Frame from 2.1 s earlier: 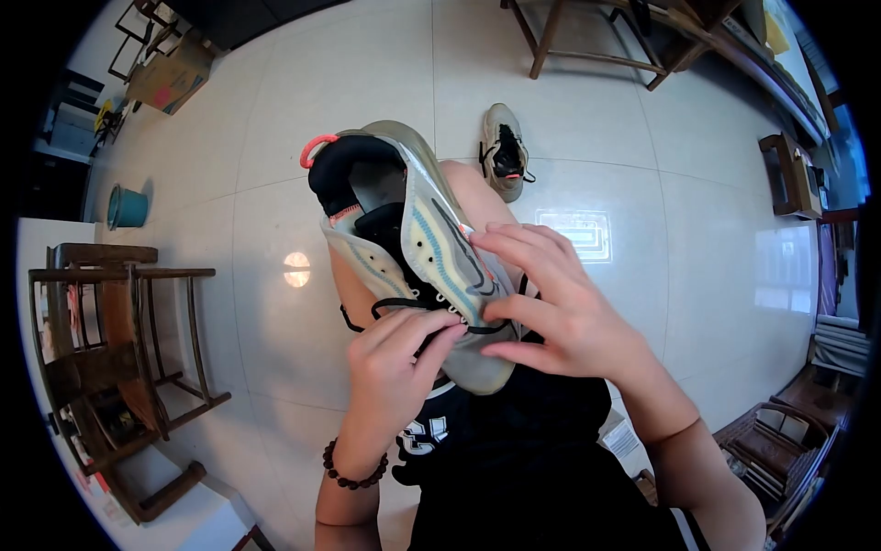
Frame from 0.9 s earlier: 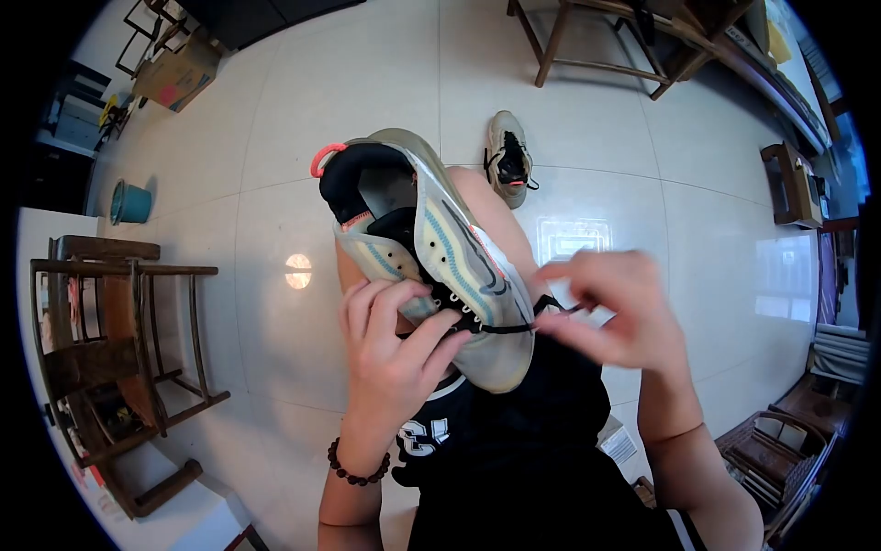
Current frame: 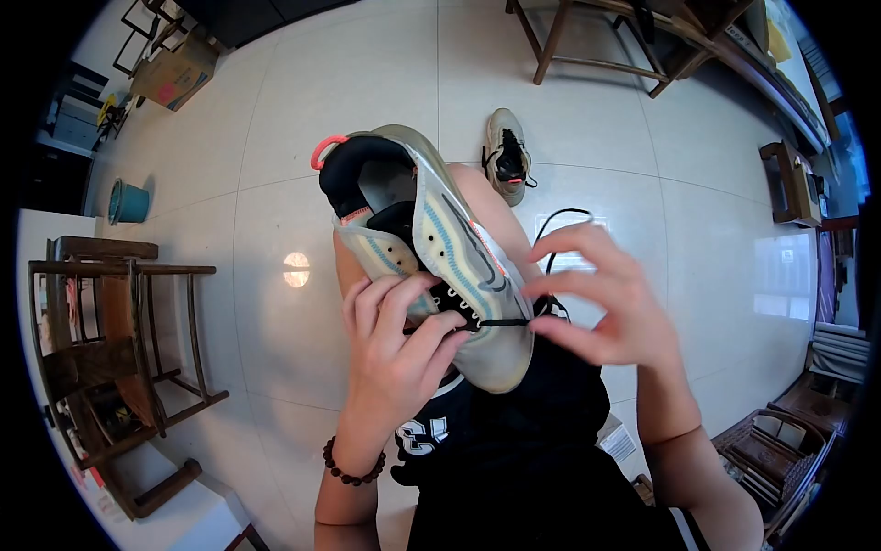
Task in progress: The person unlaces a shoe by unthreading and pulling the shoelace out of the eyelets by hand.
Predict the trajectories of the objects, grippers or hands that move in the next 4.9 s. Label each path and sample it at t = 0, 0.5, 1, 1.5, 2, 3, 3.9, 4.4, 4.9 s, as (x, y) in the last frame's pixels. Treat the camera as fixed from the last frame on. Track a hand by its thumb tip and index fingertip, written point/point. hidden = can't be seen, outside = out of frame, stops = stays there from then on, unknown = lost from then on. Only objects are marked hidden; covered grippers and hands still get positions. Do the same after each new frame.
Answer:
grey sneaker with orange heel loop: (434, 255) (433, 251) (435, 254) (444, 248) (452, 245) (390, 250) (440, 310) (457, 262) (457, 262)
black shoelace: (507, 322) (445, 331) (485, 323) (462, 316) (387, 359) (310, 253) (341, 365) (416, 252) (473, 247)
left hand: (454, 336)/(449, 320) (445, 346)/(388, 299) (470, 343)/(431, 294) (387, 341)/(369, 301) (234, 386)/(235, 398) (192, 76)/(169, 141) (184, 53)/(145, 161) (290, 191)/(277, 217) (238, 182)/(248, 193)
right hand: (543, 319)/(542, 288) (498, 320)/(508, 306) (512, 316)/(521, 309) (505, 295)/(510, 285) (559, 243)/(585, 223) (373, 92)/(425, 88) (175, 111)/(256, 78) (443, 110)/(455, 123) (541, 56)/(527, 52)

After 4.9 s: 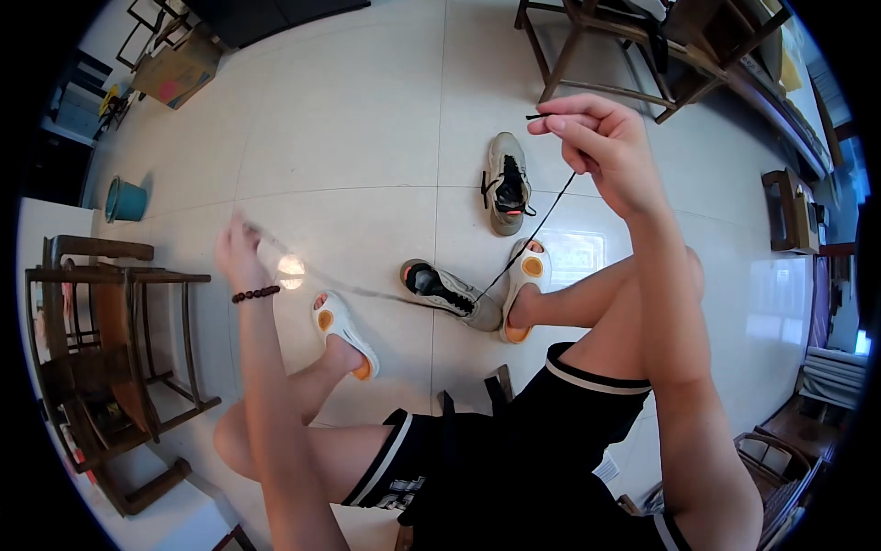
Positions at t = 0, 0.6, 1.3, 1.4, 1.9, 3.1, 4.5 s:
grey sneaker with orange heel loop: (452, 295) (452, 295) (451, 292) (451, 292) (438, 310) (379, 322) (330, 243)
black shoelace: (468, 309) (493, 288) (499, 242) (502, 239) (486, 264) (385, 332) (360, 294)
left hand: (232, 214)/(243, 226) (455, 153)/(461, 156) (455, 318)/(456, 308) (454, 311)/(453, 309) (422, 324)/(422, 324) (364, 342)/(342, 326) (359, 327)/(306, 232)
right hand: (556, 117)/(540, 108) (574, 123)/(563, 115) (505, 178)/(503, 170) (501, 187)/(499, 180) (474, 212)/(467, 207) (390, 336)/(384, 328) (366, 290)/(355, 274)

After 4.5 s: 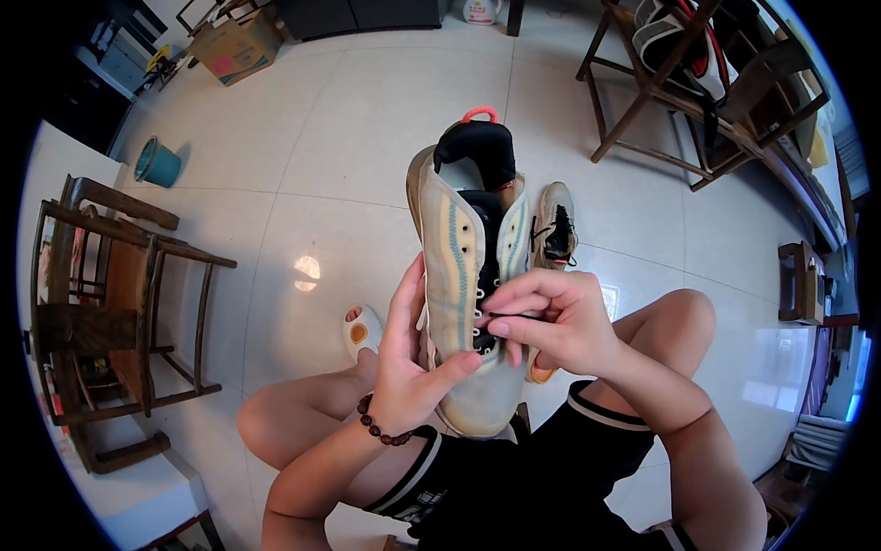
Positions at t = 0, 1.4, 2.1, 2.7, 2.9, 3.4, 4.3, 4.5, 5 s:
grey sneaker with orange heel loop: (471, 275) (475, 281) (495, 311) (474, 349) stops
black shoelace: (489, 328) (491, 346) (515, 395) (491, 418) (487, 422) (519, 406) stops
left hand: (482, 357)/(423, 255) (486, 359)/(426, 261) (506, 410)/(433, 300) (484, 421)/(427, 370) (483, 430)/(425, 397) (503, 458)/(484, 433) (480, 448)/(478, 454) (480, 451)/(479, 450) (476, 447)/(478, 447)
right hand: (496, 325)/(486, 308) (495, 348)/(485, 341) (501, 408)/(496, 394) (486, 431)/(486, 420) (491, 418)/(485, 407) (509, 449)/(501, 434) (514, 457)/(505, 448) (509, 455)/(502, 448) (501, 453)/(499, 442)

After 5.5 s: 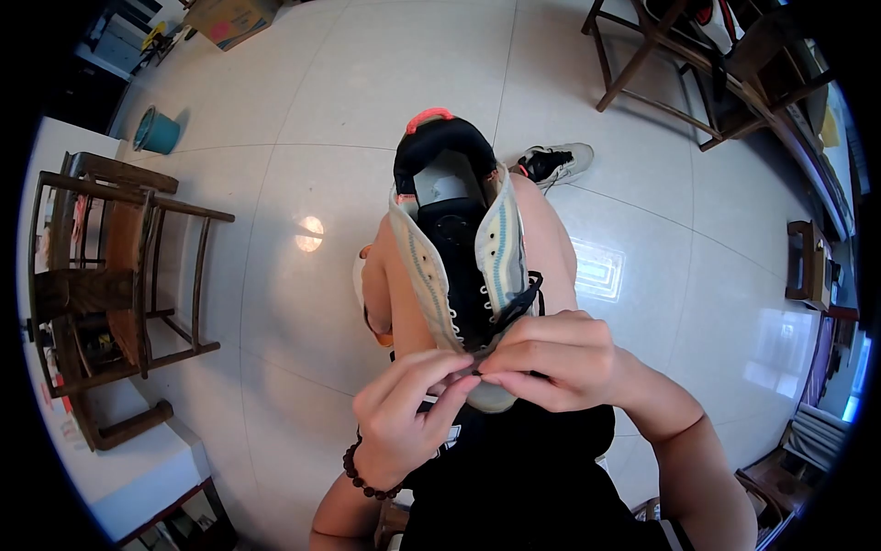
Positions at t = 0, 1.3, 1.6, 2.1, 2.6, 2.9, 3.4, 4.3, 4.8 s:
black shoelace: (512, 311) (512, 314) (486, 340) (484, 338) (477, 339) (475, 341) (479, 338) (473, 343) (497, 320)
left hand: (473, 375)/(461, 361) (462, 363)/(461, 372) (434, 344)/(432, 344) (449, 348)/(437, 333) (451, 351)/(440, 341) (448, 351)/(440, 345) (449, 346)/(446, 335) (465, 355)/(447, 333) (458, 368)/(451, 362)
right hand: (494, 374)/(492, 361) (492, 378)/(488, 364) (495, 343)/(494, 332) (481, 344)/(478, 334) (473, 349)/(469, 339) (471, 348)/(466, 338) (467, 347)/(461, 338) (476, 340)/(474, 333) (483, 377)/(472, 364)

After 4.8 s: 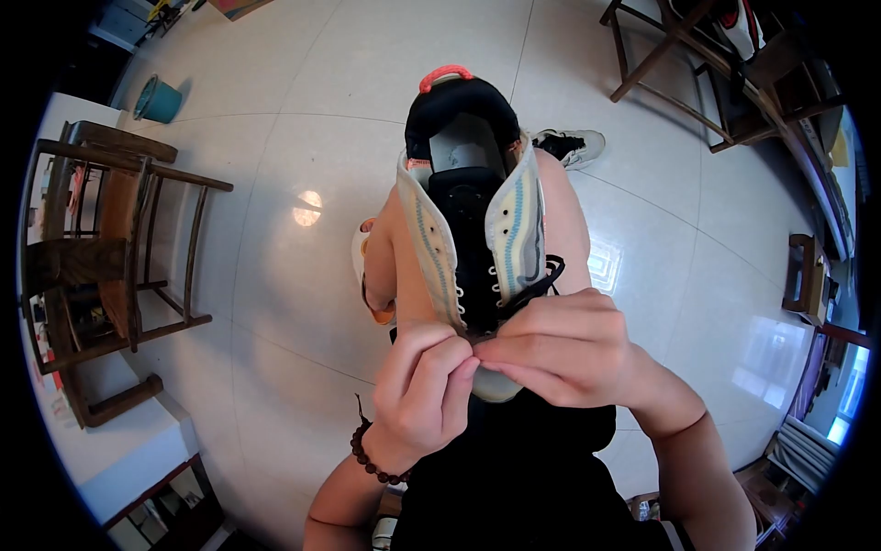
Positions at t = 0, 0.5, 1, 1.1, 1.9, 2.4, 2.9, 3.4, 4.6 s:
black shoelace: (520, 299) (521, 302) (510, 334) (510, 339) (502, 328) (495, 321) (491, 314) (492, 314) (506, 321)
left hand: (472, 350)/(466, 343) (454, 356)/(454, 356) (462, 355)/(463, 338) (463, 354)/(460, 339) (454, 343)/(448, 330) (460, 331)/(448, 318) (461, 329)/(452, 322) (457, 326)/(451, 320) (482, 341)/(467, 318)
right hand: (501, 361)/(492, 346) (488, 366)/(483, 362) (488, 353)/(487, 344) (488, 352)/(483, 341) (490, 328)/(490, 318) (490, 325)/(485, 315) (483, 322)/(481, 312) (481, 324)/(479, 314) (495, 334)/(493, 323)

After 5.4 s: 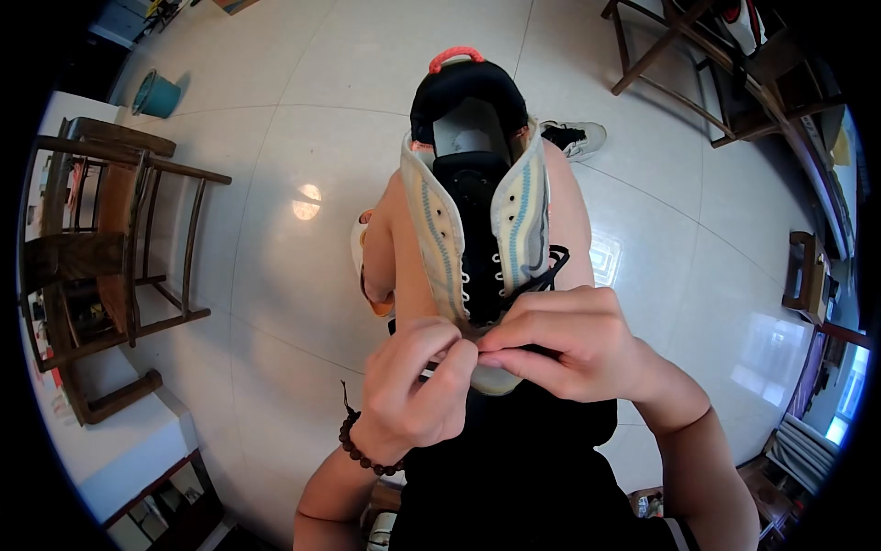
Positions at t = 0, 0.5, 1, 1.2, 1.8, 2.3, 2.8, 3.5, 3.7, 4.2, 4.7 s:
black shoelace: (526, 289) (521, 322) (520, 319) (524, 290) (517, 297) (518, 297) (515, 325) (503, 299) (502, 298) stops
left hand: (463, 351)/(473, 343) (479, 356)/(482, 342) (474, 342)/(466, 328) (471, 363)/(474, 355) (474, 372)/(476, 371) (466, 362)/(473, 370) (451, 349)/(455, 345) (467, 322)/(443, 303) (465, 320)/(445, 303) (464, 316)/(450, 304) (461, 314)/(455, 304)
right hand: (490, 361)/(488, 345) (505, 345)/(509, 334) (501, 344)/(500, 329) (512, 363)/(502, 351) (503, 372)/(506, 362) (496, 373)/(496, 349) (488, 333)/(493, 319) (491, 311)/(494, 299) (491, 311)/(490, 298) (484, 311)/(487, 299) (483, 312)/(485, 304)

